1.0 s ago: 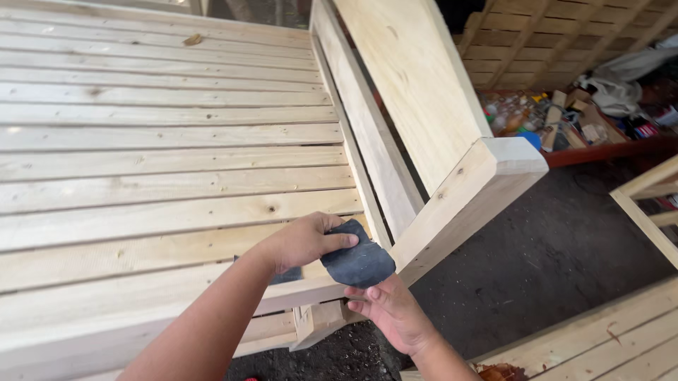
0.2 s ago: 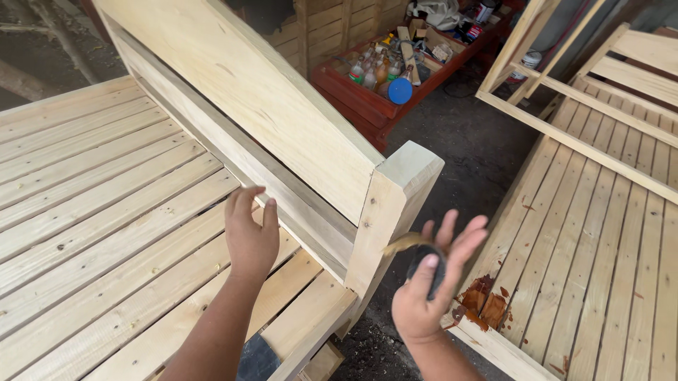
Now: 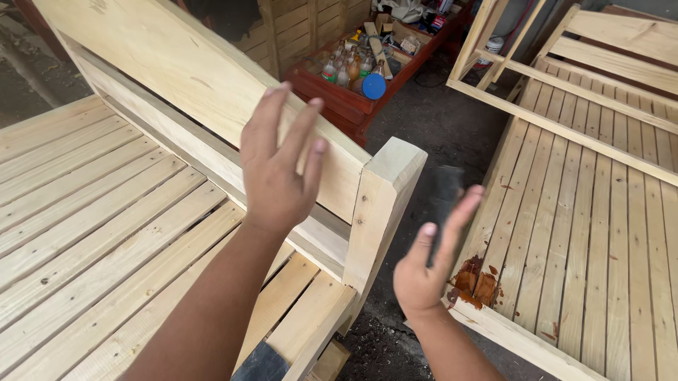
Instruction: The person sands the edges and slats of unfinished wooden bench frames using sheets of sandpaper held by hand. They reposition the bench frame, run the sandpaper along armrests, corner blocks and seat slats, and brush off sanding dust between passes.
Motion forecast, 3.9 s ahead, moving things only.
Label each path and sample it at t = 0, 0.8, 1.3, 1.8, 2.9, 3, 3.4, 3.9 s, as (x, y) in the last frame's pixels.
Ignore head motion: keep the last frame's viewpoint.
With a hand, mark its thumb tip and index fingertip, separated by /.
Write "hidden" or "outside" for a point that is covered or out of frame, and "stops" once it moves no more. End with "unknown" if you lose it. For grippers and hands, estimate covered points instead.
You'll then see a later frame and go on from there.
black sandpaper sheet with tan backing: (445, 203) (422, 176) (379, 242) (372, 268) (362, 287) (359, 295) (367, 210) (422, 188)
left hand: (320, 137)/(315, 106) (382, 129)/(371, 131) (387, 121)/(377, 124) (377, 123)/(369, 124) (371, 138)/(367, 131) (367, 137)/(362, 133) (363, 133)/(356, 134) (358, 135)/(349, 138)
right hand: (429, 220)/(478, 191) (420, 184)/(460, 158) (386, 229)/(435, 209) (370, 253)/(419, 226) (408, 257)/(408, 233) (407, 262)/(402, 240) (390, 209)/(463, 180) (356, 202)/(471, 186)

